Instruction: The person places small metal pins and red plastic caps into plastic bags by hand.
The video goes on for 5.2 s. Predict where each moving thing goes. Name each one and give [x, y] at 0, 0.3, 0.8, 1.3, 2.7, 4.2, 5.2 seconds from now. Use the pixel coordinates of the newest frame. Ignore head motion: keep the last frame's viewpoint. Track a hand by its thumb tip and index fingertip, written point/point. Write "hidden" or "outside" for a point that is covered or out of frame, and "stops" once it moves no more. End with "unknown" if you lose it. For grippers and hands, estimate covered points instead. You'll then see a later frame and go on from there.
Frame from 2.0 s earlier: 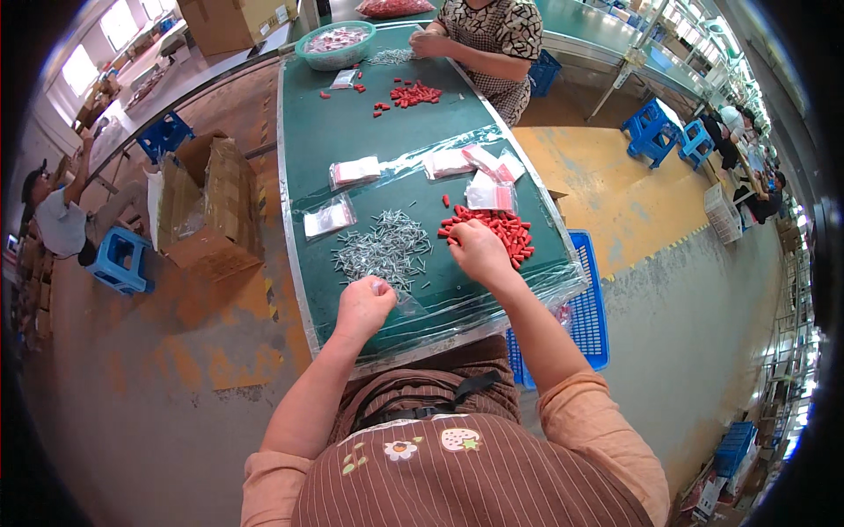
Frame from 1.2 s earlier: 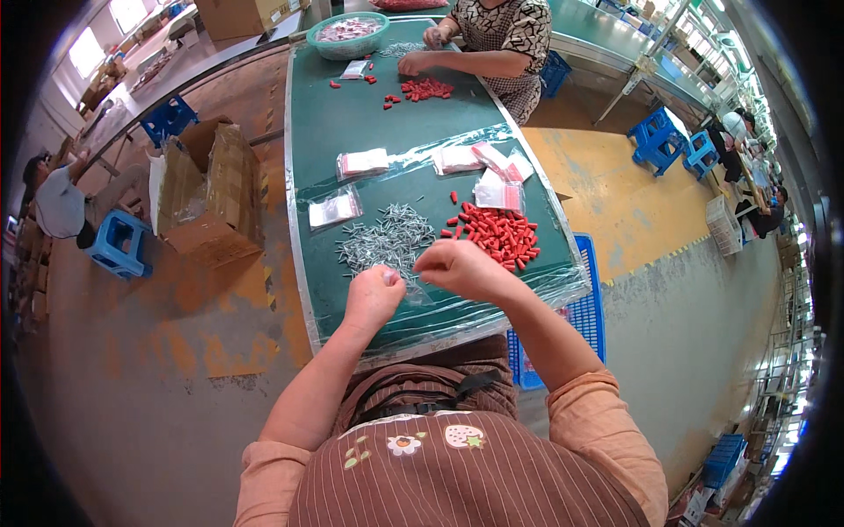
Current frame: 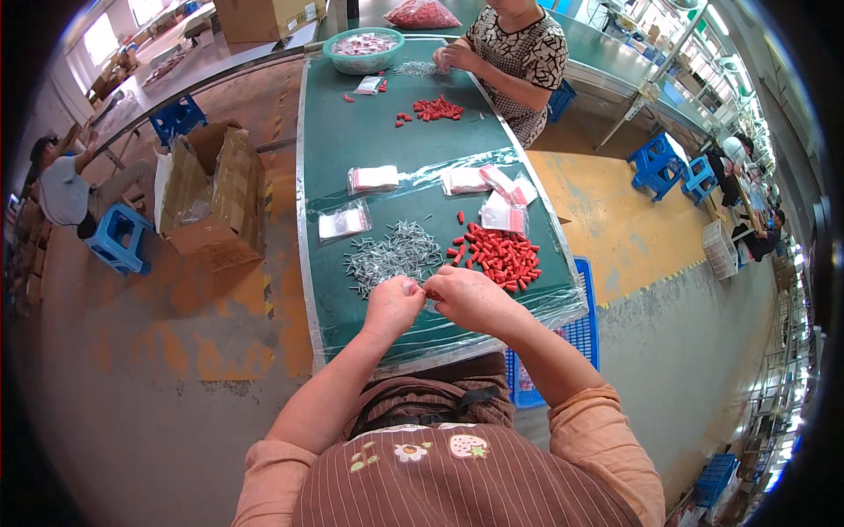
small clear zip bag: [427, 302] [431, 304] [432, 306] [430, 307] [445, 307] [589, 336] hidden
bunch of empty zip bags: [410, 287] [412, 289] [412, 290] [410, 290] [405, 304] [441, 341] [419, 346]
pinch of red plastic caps: [429, 294] [432, 296] hidden hidden [444, 310] hidden hidden
left hand: [423, 294]/[415, 298] [424, 294]/[417, 297] [423, 299]/[417, 304] [422, 300]/[417, 303] [433, 304]/[432, 305] [458, 324]/[460, 326] [427, 319]/[435, 315]
right hand: [443, 305]/[437, 298] [440, 302]/[438, 298] [440, 304]/[441, 299] [440, 312]/[440, 305] [464, 305]/[465, 290] [587, 342]/[589, 333] [447, 322]/[446, 321]

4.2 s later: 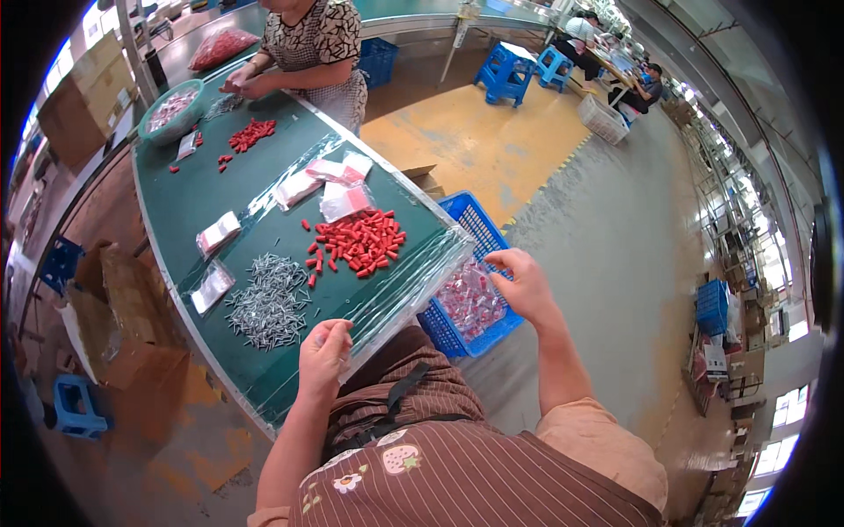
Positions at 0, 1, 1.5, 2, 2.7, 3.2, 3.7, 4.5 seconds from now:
small clear zip bag: hidden [328, 342] [320, 337] [304, 343] [318, 349] [317, 351] [309, 350] [324, 359]
bunch of empty zip bags: [342, 350] [324, 366] [299, 360] [290, 360] [313, 366] [309, 369] [304, 371] [307, 378]
left hand: [348, 327]/[352, 328] [315, 339]/[322, 331] [318, 348]/[316, 340] [313, 349]/[313, 353] [324, 356]/[325, 360] [321, 359]/[321, 364] [313, 359]/[314, 363] [314, 365]/[312, 370]
right hand: [484, 277]/[481, 266] [334, 332]/[334, 331] [323, 334]/[323, 331] [316, 331]/[316, 319] [327, 351]/[327, 346] [325, 353]/[331, 350] [319, 354]/[323, 352] [329, 351]/[338, 346]

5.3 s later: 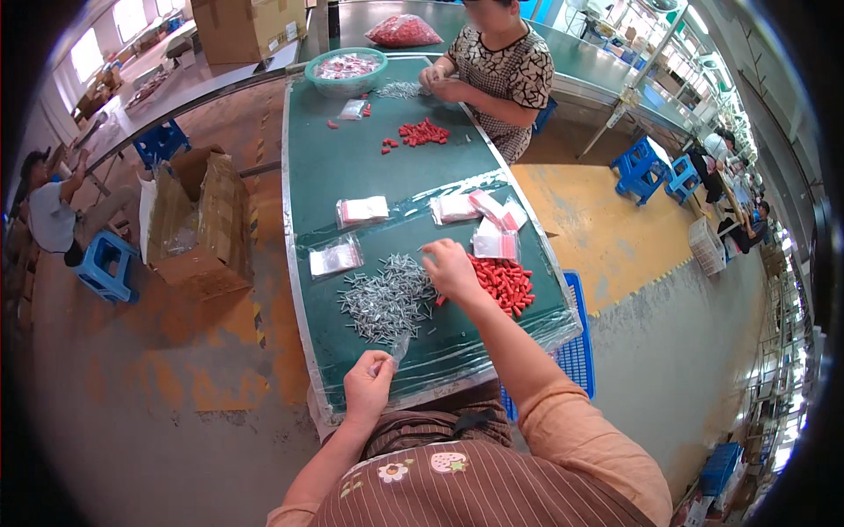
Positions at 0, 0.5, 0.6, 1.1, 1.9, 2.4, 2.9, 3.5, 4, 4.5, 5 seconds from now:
bunch of empty zip bags: [373, 369] [367, 372] [369, 370] [370, 369] [374, 350] [380, 339] [388, 339] [363, 336] [373, 339] [384, 340] [386, 343]
pinch of metal pins: hidden hidden [394, 290] [405, 301] [416, 305] [412, 322] [409, 341] hidden hidden hidden hidden
pinch of red plastic caps: hidden hidden hidden hidden hidden hidden hidden [447, 291] [444, 302] [413, 336] [412, 344]
left hand: [389, 362]/[390, 361] [382, 365]/[384, 365] [384, 364]/[385, 364] [387, 365]/[383, 369] [387, 348]/[385, 352] [392, 341]/[389, 344] [401, 340]/[397, 344] [384, 339]/[379, 342] [389, 340]/[388, 344] [397, 341]/[395, 345] [402, 344]/[401, 349]
right hand: [425, 263]/[427, 257] [394, 287]/[396, 281] [396, 296]/[397, 288] [409, 302]/[408, 297] [421, 299]/[419, 299] [414, 320]/[413, 316] [418, 344]/[414, 340] [455, 295]/[453, 289] [451, 303]/[450, 301] [420, 341]/[416, 332] [420, 345]/[415, 337]

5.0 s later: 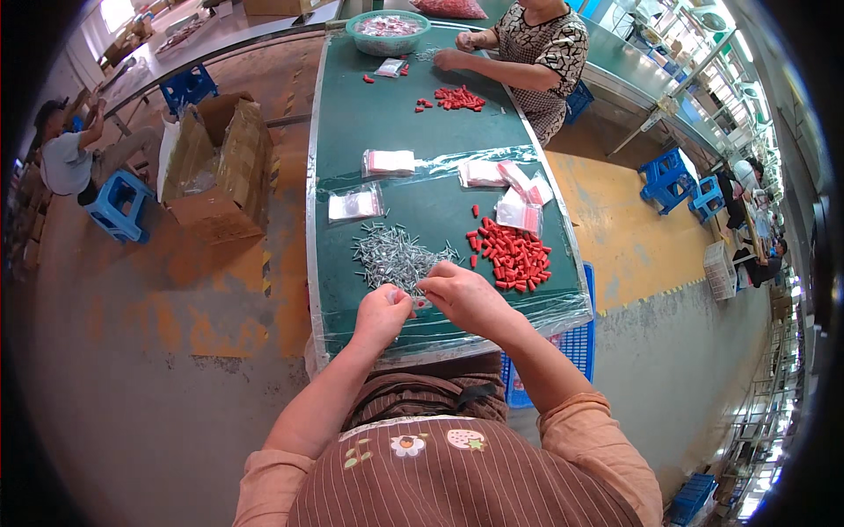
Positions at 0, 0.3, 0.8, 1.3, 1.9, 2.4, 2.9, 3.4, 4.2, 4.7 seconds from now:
small clear zip bag: [419, 303] [419, 304] [426, 304] [431, 304] [438, 299] [430, 301] [427, 302] [435, 302] [454, 318] [453, 319]
bunch of empty zip bags: [394, 298] [398, 296] [401, 303] [399, 310] [398, 302] [394, 305] [387, 307] [398, 307] [421, 320] [420, 322]
left hand: [410, 301]/[409, 306] [414, 301]/[412, 305] [422, 304]/[423, 304] [424, 313]/[424, 313] [424, 302]/[424, 301] [424, 306]/[426, 305] [419, 305]/[421, 305] [426, 302]/[428, 303] [448, 318]/[449, 321] [448, 320]/[449, 322]
right hand: [429, 302]/[426, 293] [427, 308]/[424, 298] [432, 315]/[432, 307] [447, 306]/[447, 297] [449, 300]/[449, 283] [436, 303]/[436, 287] [437, 303]/[437, 295] [444, 301]/[443, 299] [457, 317]/[458, 314] [457, 322]/[459, 317]

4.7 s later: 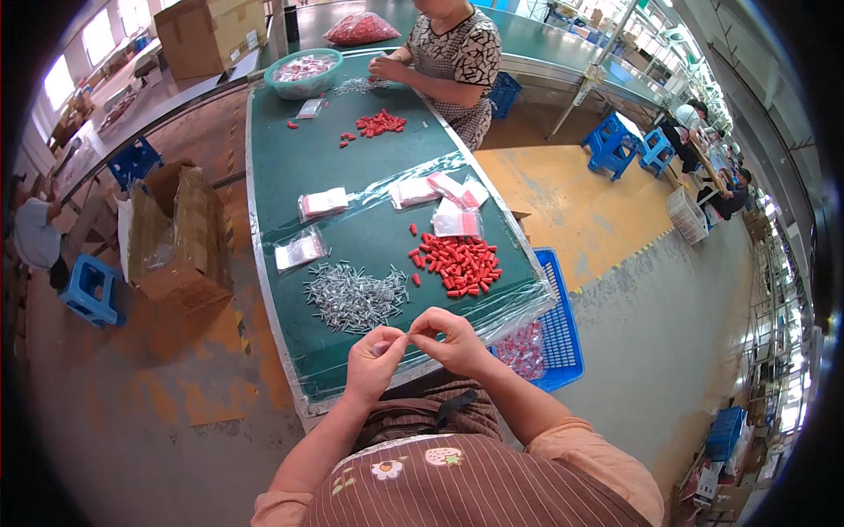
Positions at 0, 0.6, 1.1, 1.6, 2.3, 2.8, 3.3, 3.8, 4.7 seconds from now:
small clear zip bag: [410, 339] [510, 328] hidden hidden hidden hidden hidden hidden hidden
small clear zip bag: hidden hidden [403, 377] [405, 362] [404, 352] [409, 346] [412, 359] [406, 362] [402, 369]
bunch of empty zip bags: [380, 348] [397, 375] [400, 384] [401, 382] [381, 365] [384, 368] [388, 372] [391, 376] [393, 380]
left hand: [405, 340]/[408, 342] [404, 340]/[416, 337] [401, 361]/[401, 322] [397, 361]/[400, 337] [401, 355]/[403, 353] [403, 355]/[402, 356] [410, 365]/[408, 361] [408, 370]/[403, 371] [404, 375]/[399, 375]
right hand: [414, 340]/[415, 335] [524, 326]/[521, 324] [418, 380]/[418, 363] [417, 348]/[414, 347] [408, 348]/[407, 345] [423, 339]/[426, 333] [412, 358]/[415, 355] [411, 364]/[415, 360] [406, 368]/[410, 366]

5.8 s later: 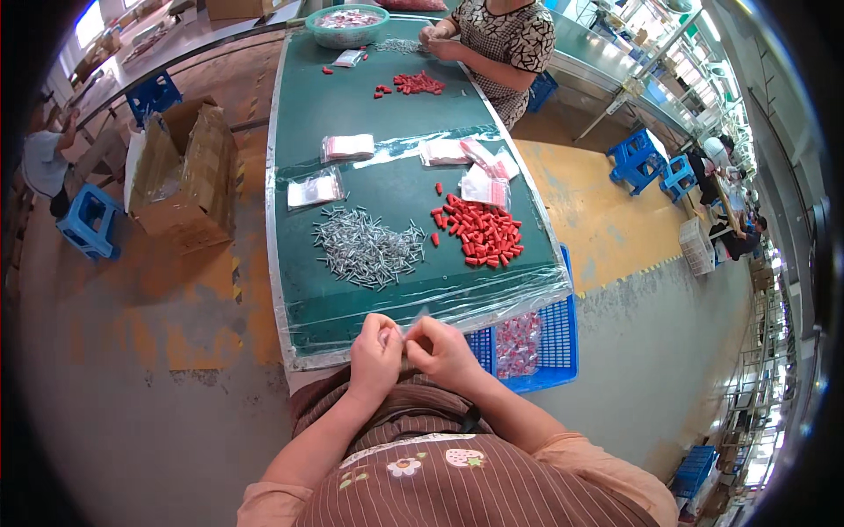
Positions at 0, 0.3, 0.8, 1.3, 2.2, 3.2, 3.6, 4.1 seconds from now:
small clear zip bag: [414, 323] [395, 314] [385, 309] [381, 311] [404, 300] [388, 298] [388, 297] [403, 292]
bunch of empty zip bags: [385, 336] [362, 329] [352, 327] [344, 321] [391, 297] [347, 293] [350, 289] [383, 287]
pinch of metal pins: hidden hidden [413, 249] [422, 255] [402, 293] hidden hidden hidden
pinch of red plastic caps: hidden hidden hidden hidden hidden [436, 218] [441, 230] [399, 283]
left hand: [396, 332]/[393, 332] [378, 322]/[377, 324] [369, 320]/[368, 321] [362, 314]/[361, 313] [398, 299]/[393, 301] [369, 292]/[370, 298] [371, 291]/[370, 296] [400, 289]/[393, 294]
right hand: [414, 340]/[419, 337] [432, 263]/[431, 252] [417, 250]/[418, 247] [425, 251]/[423, 254] [414, 301]/[415, 298] [441, 222]/[441, 216] [448, 229]/[450, 224] [407, 291]/[407, 277]

